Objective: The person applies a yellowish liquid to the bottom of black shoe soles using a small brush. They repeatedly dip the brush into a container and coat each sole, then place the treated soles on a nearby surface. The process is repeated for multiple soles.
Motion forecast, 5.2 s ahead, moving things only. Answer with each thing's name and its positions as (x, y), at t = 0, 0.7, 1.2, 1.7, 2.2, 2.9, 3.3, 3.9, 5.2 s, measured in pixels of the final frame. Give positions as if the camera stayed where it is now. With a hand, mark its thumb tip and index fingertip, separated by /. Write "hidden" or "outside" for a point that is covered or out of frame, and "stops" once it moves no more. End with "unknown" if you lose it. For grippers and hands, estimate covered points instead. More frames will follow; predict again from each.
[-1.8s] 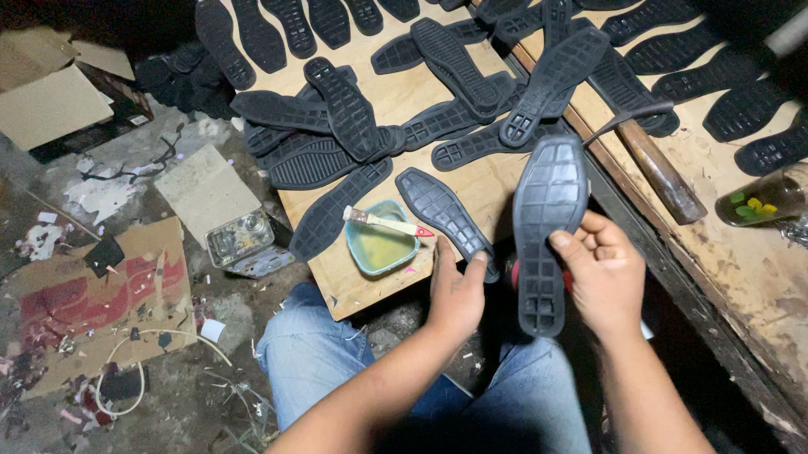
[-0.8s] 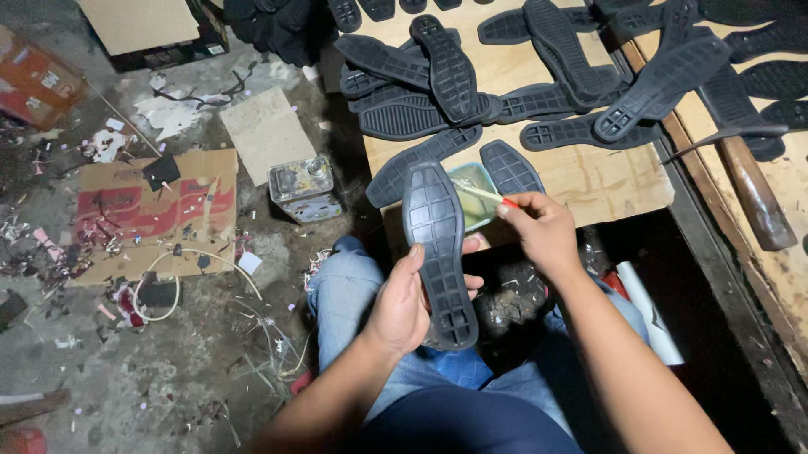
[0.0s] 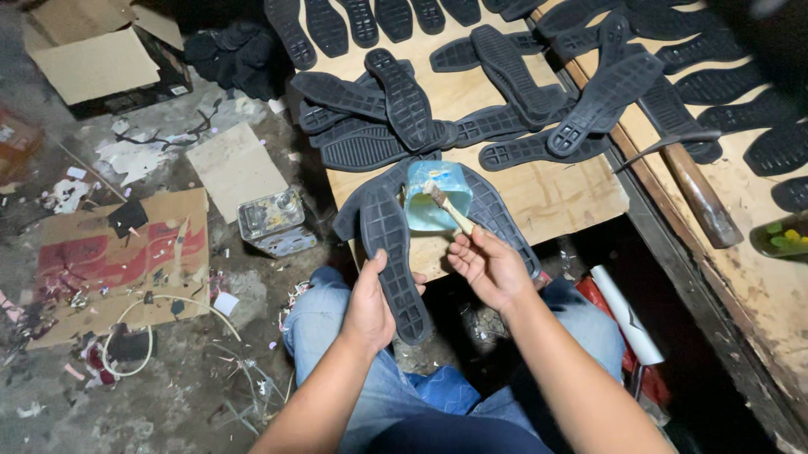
black rubber shoe sole: (391, 252) (372, 221) (403, 233) (496, 199) stops
black rubber shoe sole: (605, 102) (605, 102) (605, 102) (605, 102) (605, 102) (605, 102) (570, 142) (431, 275) (352, 322)
small brush with red-tipped handle: (460, 218) (450, 222) (569, 202) (738, 141) (625, 185) (581, 157) (634, 171) (530, 282) (480, 235)
small teal plastic container: (437, 195) (437, 219) (447, 222) stops
wooden-handled cobbler's hammer: (693, 185) (693, 185) (693, 185) (696, 160) (638, 180) (573, 189) (575, 199) (579, 220) (579, 220)
left hand: (378, 253)/(398, 251) (418, 227)/(388, 202) (423, 242)/(421, 237) (522, 207)/(486, 177) (542, 258)/(512, 205) (425, 308)/(423, 285) (479, 279)/(484, 260) (392, 274)/(455, 260) (311, 294)/(376, 273)
right hand: (475, 218)/(463, 221) (478, 218)/(469, 222) (590, 214)/(583, 207) (715, 131)/(719, 128) (645, 181)/(661, 143) (575, 153)/(576, 126) (593, 160)/(584, 146) (537, 310)/(533, 289) (478, 242)/(470, 230)

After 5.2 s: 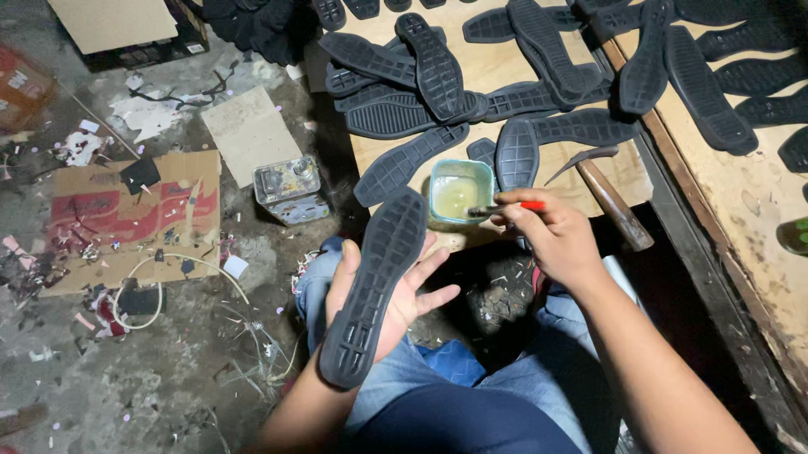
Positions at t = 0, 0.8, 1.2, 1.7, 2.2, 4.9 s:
black rubber shoe sole: (376, 284) (411, 233) (419, 223) (447, 224) (453, 221) (474, 210)
small brush with red-tipped handle: (508, 208) (568, 205) (551, 233) (553, 302) (564, 334) (575, 287)
left hand: (346, 247)/(411, 231) (391, 236)/(409, 193) (406, 229)/(425, 176) (430, 233)/(450, 180) (439, 227)/(459, 170) unknown
right hand: (510, 212)/(503, 199) (593, 205)/(572, 198) (560, 239)/(555, 228) (538, 315)/(541, 301) (545, 345)/(546, 325) (559, 287)/(571, 258)

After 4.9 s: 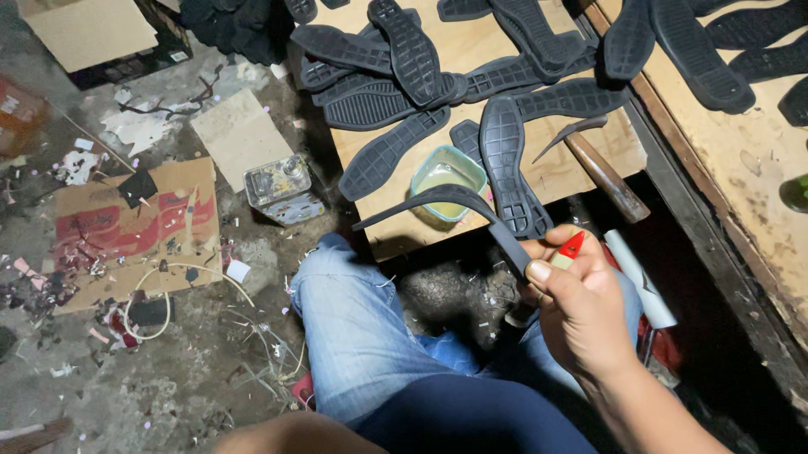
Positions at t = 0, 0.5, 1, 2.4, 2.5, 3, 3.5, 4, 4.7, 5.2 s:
black rubber shoe sole: (454, 195) (446, 188) (458, 173) (332, 253) (335, 251) (371, 160) (393, 170) (383, 176) (391, 185) (391, 185)
small brush with red-tipped handle: (555, 266) (557, 261) (576, 259) (453, 183) (454, 185) (471, 196) (484, 202) (479, 200) (486, 190) (499, 193)
right hand: (539, 268)/(551, 237) (539, 266)/(551, 235) (557, 266)/(571, 233) (453, 194)/(448, 180) (448, 197)/(447, 182) (465, 210)/(461, 191) (483, 214)/(479, 196) (481, 211)/(477, 192) (491, 197)/(485, 180) (515, 189)/(502, 180)

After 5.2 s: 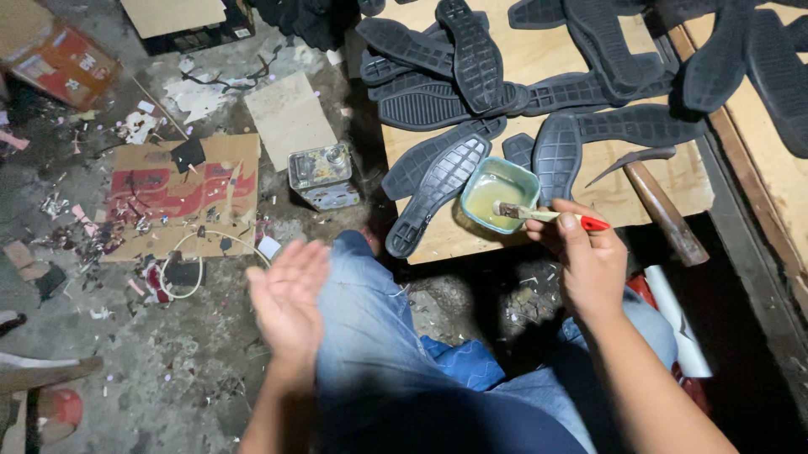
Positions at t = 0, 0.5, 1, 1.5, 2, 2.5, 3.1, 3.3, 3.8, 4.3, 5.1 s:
black rubber shoe sole: (437, 193) (437, 193) (438, 194) (345, 237) (391, 354) (405, 374) (414, 360) (418, 359) (433, 364) (458, 371) (451, 359)
small brush with red-tipped handle: (550, 217) (557, 218) (569, 222) (574, 231) (600, 283) (580, 331) (586, 337) (568, 368) (572, 316) (597, 313) (597, 313)
left hand: (251, 268)/(301, 239) (326, 380)/(318, 390) (425, 261)/(381, 226) (361, 250)/(322, 211) (422, 259)/(463, 277) (452, 273)/(478, 282) (445, 260)/(482, 267) (444, 259)/(479, 269) (460, 276)/(485, 276) (436, 361)/(483, 305) (425, 360)/(488, 293)
right hand: (568, 216)/(555, 204) (567, 221)/(559, 208) (582, 220)/(570, 210) (614, 224)/(580, 222) (583, 289)/(584, 274) (549, 323)/(559, 309) (552, 337)/(559, 317) (532, 361)/(542, 342) (547, 314)/(557, 298) (577, 315)/(580, 296) (561, 315)/(571, 304)

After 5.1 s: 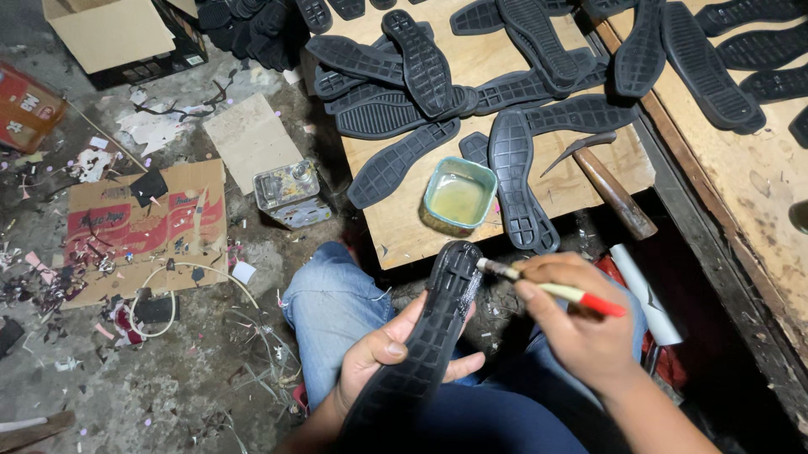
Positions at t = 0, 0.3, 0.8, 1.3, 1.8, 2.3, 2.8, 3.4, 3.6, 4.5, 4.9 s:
black rubber shoe sole: (423, 349) (396, 328) (385, 317) (392, 308) (415, 307) (424, 312) (426, 283) (423, 267) (407, 265) (385, 234) (423, 229)
small brush with red-tipped handle: (552, 288) (509, 206) (476, 191) (516, 229) (551, 254) (552, 265) (547, 317) (517, 361) (554, 284) (532, 231) (521, 309)
left hand: (399, 354)/(454, 284) (371, 319)/(406, 259) (358, 316)/(396, 258) (357, 320)/(409, 242) (379, 329)/(436, 244) (389, 332)/(449, 247) (387, 296)/(448, 208) (381, 278)/(428, 193) (360, 271)/(402, 192) (345, 250)/(369, 170) (390, 255)/(406, 165)
right hand: (521, 294)/(528, 282) (498, 214)/(501, 197) (470, 200)/(471, 186) (501, 237)/(503, 219) (554, 258)/(546, 240) (527, 273)/(528, 256) (524, 328)/(523, 311) (499, 358)/(497, 343) (532, 293)/(532, 279) (510, 237)/(511, 225) (500, 319)/(500, 297)

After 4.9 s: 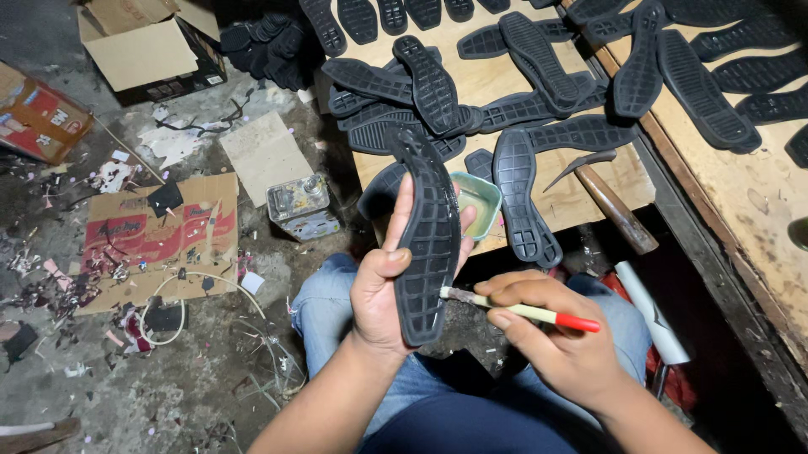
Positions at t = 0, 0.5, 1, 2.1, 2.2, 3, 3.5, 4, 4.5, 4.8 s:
black rubber shoe sole: (429, 233) (429, 230) (455, 238) (413, 243) (387, 243) (381, 267) (441, 280) (446, 283) (446, 274) (448, 271)
small brush with red-tipped handle: (520, 310) (514, 353) (513, 343) (561, 311) (561, 254) (507, 225) (552, 253) (529, 261) (525, 315) (503, 347)
left hand: (399, 255)/(415, 175) (401, 245)/(412, 164) (420, 235)/(445, 176) (362, 230)/(406, 170) (318, 239)/(381, 182) (301, 246)/(381, 200) (373, 265)/(437, 210) (381, 277)/(445, 219) (364, 246)/(443, 205) (364, 238)/(446, 196)
right hand: (501, 320)/(501, 299) (487, 355)/(494, 338) (482, 347)/(488, 321) (537, 321)/(530, 299) (538, 261)/(534, 244) (495, 232)/(495, 219) (533, 256)/(532, 241) (503, 267)/(506, 246) (492, 318)/(492, 296) (468, 342)/(477, 317)

